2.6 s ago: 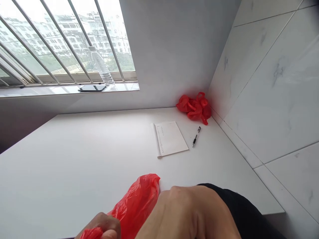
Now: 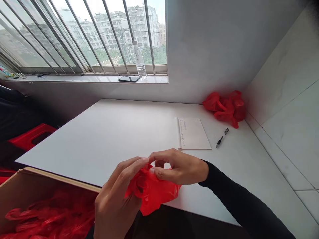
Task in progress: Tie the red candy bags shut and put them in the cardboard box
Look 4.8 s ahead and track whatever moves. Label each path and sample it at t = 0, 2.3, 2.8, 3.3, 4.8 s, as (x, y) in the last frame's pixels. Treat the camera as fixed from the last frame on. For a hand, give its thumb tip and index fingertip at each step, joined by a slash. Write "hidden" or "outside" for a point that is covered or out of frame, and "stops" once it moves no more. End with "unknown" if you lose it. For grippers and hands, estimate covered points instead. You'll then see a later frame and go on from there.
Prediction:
red plastic candy bag: (212, 102) (212, 102) (207, 101) (171, 184) (160, 168)
right hand: (153, 172)/(144, 170) (208, 105)/(210, 101) (215, 92)/(214, 93) (184, 151)/(180, 154) (195, 161)/(195, 162)

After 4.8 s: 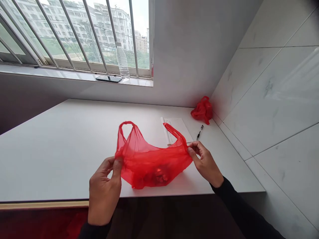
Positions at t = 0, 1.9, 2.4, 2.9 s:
red plastic candy bag: (154, 166) hidden (149, 184) (150, 183)

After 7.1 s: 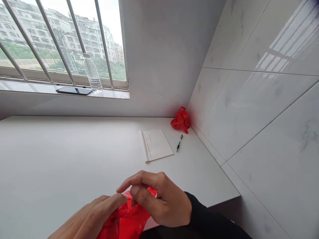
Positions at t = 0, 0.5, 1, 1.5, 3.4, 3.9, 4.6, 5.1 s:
red plastic candy bag: (127, 218) (130, 216) (133, 212) (135, 232) hidden hidden hidden hidden
red plastic candy bag: (180, 121) (180, 121) (180, 121) (180, 121) (180, 121) (175, 121) (114, 197) outside
right hand: (132, 196)/(115, 192) (133, 199)/(130, 200) (155, 172)/(156, 176) (143, 215)/(145, 206) (177, 133)/(179, 130) (178, 120)/(180, 119) (148, 191)/(134, 193) (147, 214)/(139, 208)

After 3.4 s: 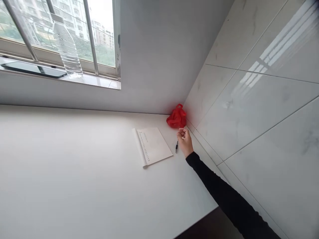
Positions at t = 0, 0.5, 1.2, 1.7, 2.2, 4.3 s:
red plastic candy bag: (176, 118) (174, 120) (121, 235) outside outside hidden
right hand: (176, 133)/(178, 130) (175, 118)/(177, 117) (151, 209)/(135, 216) outside/(140, 235) (164, 229)/(157, 221) outside/(189, 232)

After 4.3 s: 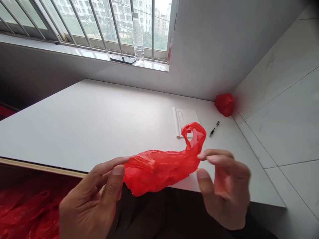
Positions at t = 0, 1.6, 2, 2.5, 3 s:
red plastic candy bag: (160, 169) (152, 184) (154, 179) (159, 183) (159, 177)
left hand: (124, 167)/(127, 161) (136, 196)/(133, 202) (136, 198)/(135, 195) unknown
right hand: (198, 167)/(204, 155) (166, 189)/(156, 184) (184, 177)/(171, 173) (192, 190)/(178, 192) (185, 180)/(182, 182)

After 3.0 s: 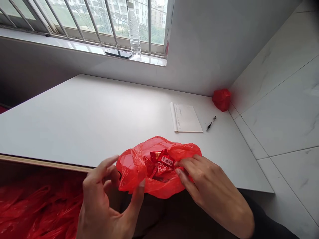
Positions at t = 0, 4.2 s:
red plastic candy bag: (157, 168) (132, 224)

